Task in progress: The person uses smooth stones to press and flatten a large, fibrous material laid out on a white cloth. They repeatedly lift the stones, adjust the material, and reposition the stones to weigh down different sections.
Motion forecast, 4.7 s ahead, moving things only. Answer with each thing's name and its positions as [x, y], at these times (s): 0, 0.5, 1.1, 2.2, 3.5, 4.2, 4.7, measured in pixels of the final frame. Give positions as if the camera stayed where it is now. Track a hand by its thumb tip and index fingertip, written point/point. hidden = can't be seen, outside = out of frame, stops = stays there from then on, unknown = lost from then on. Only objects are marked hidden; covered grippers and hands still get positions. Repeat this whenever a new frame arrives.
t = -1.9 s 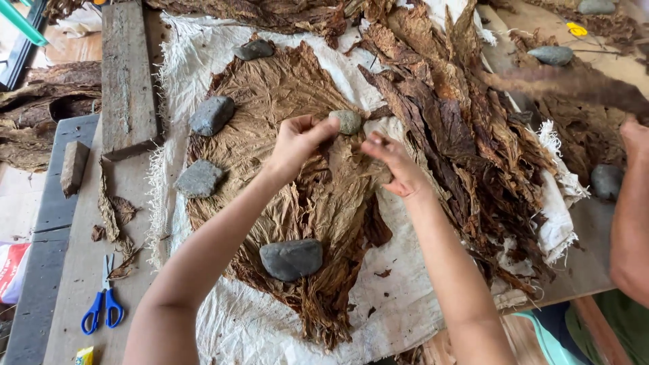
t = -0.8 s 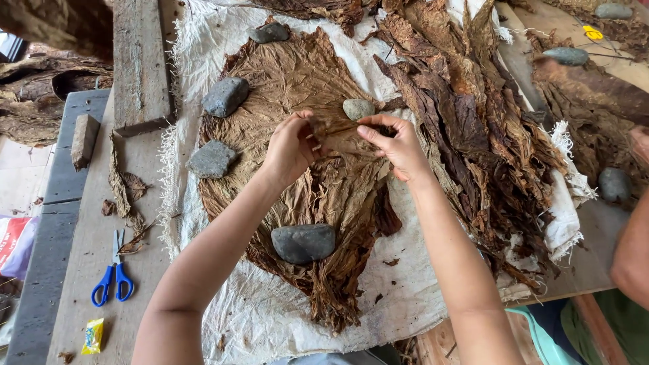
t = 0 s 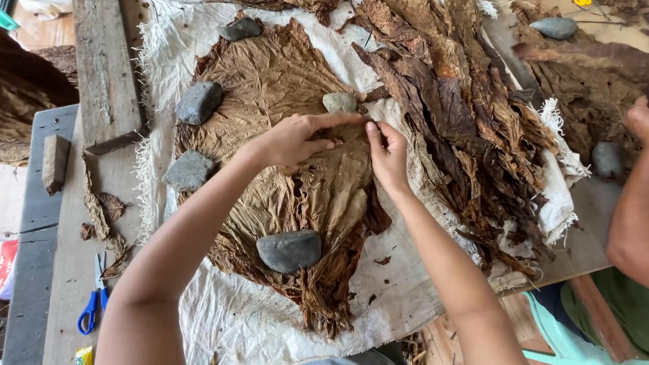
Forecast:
small round pale stone: [340, 102] [340, 102] [340, 102] [339, 124] [355, 111] [355, 128] [353, 129]
left hand: [331, 144]/[354, 124] [326, 156]/[330, 133] [315, 136]/[330, 137] [335, 143]/[352, 116] [362, 120]/[370, 104] [350, 146]/[366, 121] [329, 135]/[324, 127]
right hand: [367, 123]/[358, 134] [363, 139]/[355, 137] [371, 138]/[359, 118] [362, 155]/[355, 132] [365, 140]/[368, 136] [368, 105]/[373, 103] [355, 223]/[346, 214]

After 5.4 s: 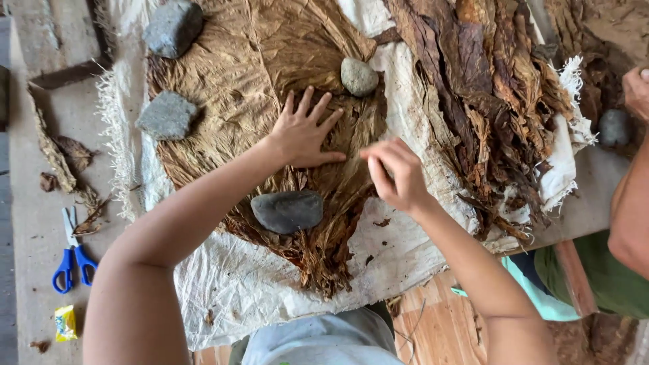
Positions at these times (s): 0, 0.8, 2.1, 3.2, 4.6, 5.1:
large dark brown tobacco leaf: hidden [482, 62] [316, 33] [213, 29] [279, 101] [277, 116]
left hand: [351, 161]/[339, 113] [332, 138]/[312, 98] outside/[288, 34] [173, 18]/outside [269, 142]/[236, 73] [261, 157]/[227, 90]
right hand: [366, 168]/[358, 161] [470, 43]/[483, 35] outside [332, 51]/[353, 38] [296, 148]/[307, 94] [306, 155]/[310, 102]

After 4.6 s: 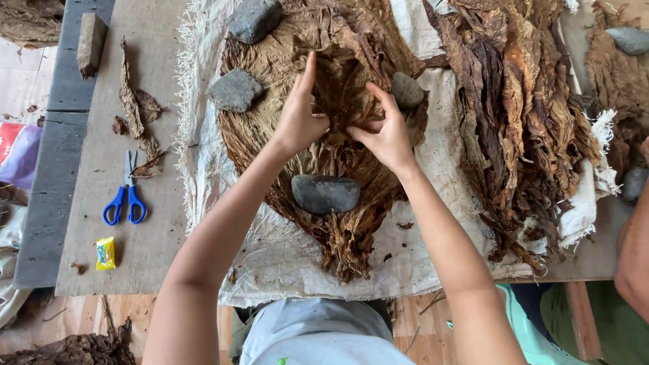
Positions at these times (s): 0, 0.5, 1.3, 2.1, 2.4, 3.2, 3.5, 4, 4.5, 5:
large dark oblong stone: [326, 194] [326, 194] [319, 189] [366, 104] [380, 120] [342, 191] [350, 192] stops
large dark brown tobacco leaf: [340, 86] [336, 97] [322, 100] [328, 113] [334, 126] [325, 110] [331, 114] [361, 65] [321, 107] [327, 102]
left hand: [323, 120]/[312, 52] [316, 129]/[302, 64] [295, 122]/[301, 82] [333, 166]/[331, 109] [347, 186]/[336, 127] [289, 213]/[294, 181] [316, 82]/[302, 75] [303, 55]/[303, 55] [263, 63]/[250, 65] [284, 80]/[260, 67]
right hand: [347, 129]/[368, 83] [355, 137]/[369, 90] [319, 217]/[331, 175] [394, 107]/[349, 91] [396, 138]/[365, 115] [335, 208]/[339, 154] [329, 83]/[339, 67] [429, 40]/[432, 34] [378, 39]/[380, 33] [282, 127]/[282, 89]

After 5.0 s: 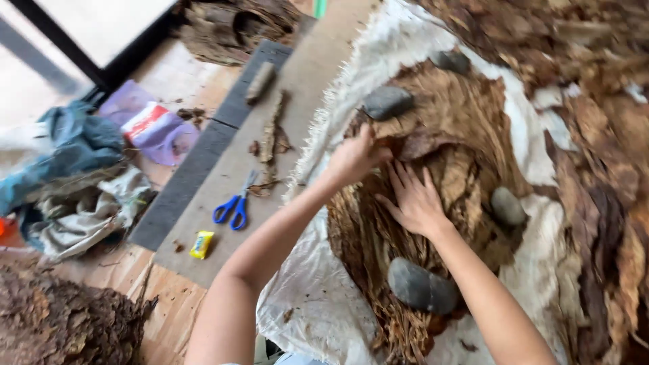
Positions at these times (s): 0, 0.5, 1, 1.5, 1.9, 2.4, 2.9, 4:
flat angular gray stone: [351, 151] [351, 151] [351, 151] [351, 151] [345, 152] [387, 141] [354, 171] [368, 170]
large dark brown tobacco leaf: [426, 193] [416, 202] [415, 209] [411, 208] [418, 201] [413, 200] [426, 174] [427, 190]
left hand: [394, 161]/[377, 143] [354, 200]/[367, 180] [345, 183]/[343, 169] [352, 168]/[356, 164] [363, 184]/[386, 173] [343, 198]/[363, 152] [343, 201]/[346, 151] [533, 201]/[536, 187]
right hand: [375, 198]/[387, 166] [372, 215]/[388, 157] [355, 217]/[375, 148] [362, 199]/[377, 141] [340, 178]/[342, 140] [377, 166]/[377, 128] [345, 191]/[346, 150] [506, 203]/[495, 208]

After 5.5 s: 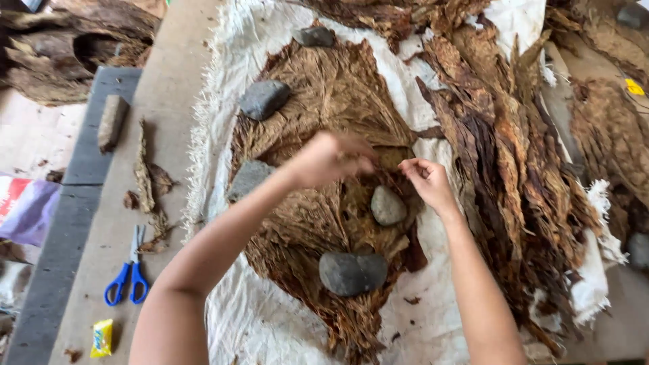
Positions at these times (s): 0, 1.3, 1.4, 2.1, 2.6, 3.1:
blocky blue-gray stone: [264, 98] [339, 81] [342, 81] [344, 79] [333, 87] [329, 90]
large dark brown tobacco leaf: [324, 198] [318, 140] [322, 136] [327, 161] [326, 168] [327, 175]
left hand: [362, 169]/[368, 157] [337, 114]/[354, 56] [337, 116]/[356, 57] [344, 107]/[337, 52] [338, 107]/[329, 63] [334, 144]/[336, 119]
right hand: [399, 163]/[398, 164] [338, 49]/[349, 40] [348, 50]/[353, 37] [371, 115]/[368, 120] [371, 123]/[377, 127] [346, 153]/[342, 128]

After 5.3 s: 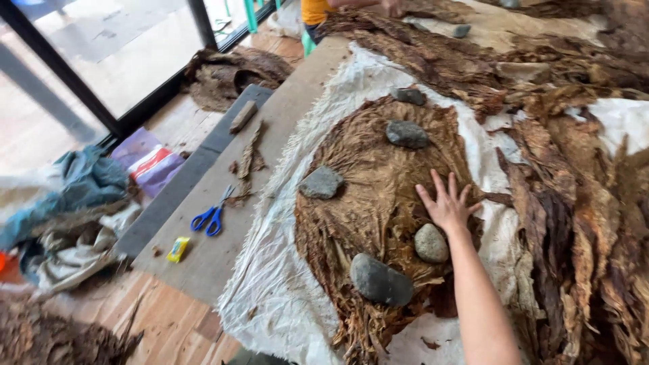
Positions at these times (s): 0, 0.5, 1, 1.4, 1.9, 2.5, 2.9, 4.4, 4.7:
large dark brown tobacco leaf: [375, 198] [375, 198] [375, 198] [375, 198] [375, 198] [375, 198] [375, 198] [375, 198] [389, 197]
right hand: [419, 186]/[434, 169] [432, 188]/[449, 172] [460, 145]/[464, 134] [415, 166]/[429, 155] [466, 167]/[467, 163] [439, 162]/[450, 153] [474, 190]/[471, 189] [411, 234]/[412, 227] [384, 299]/[391, 264]

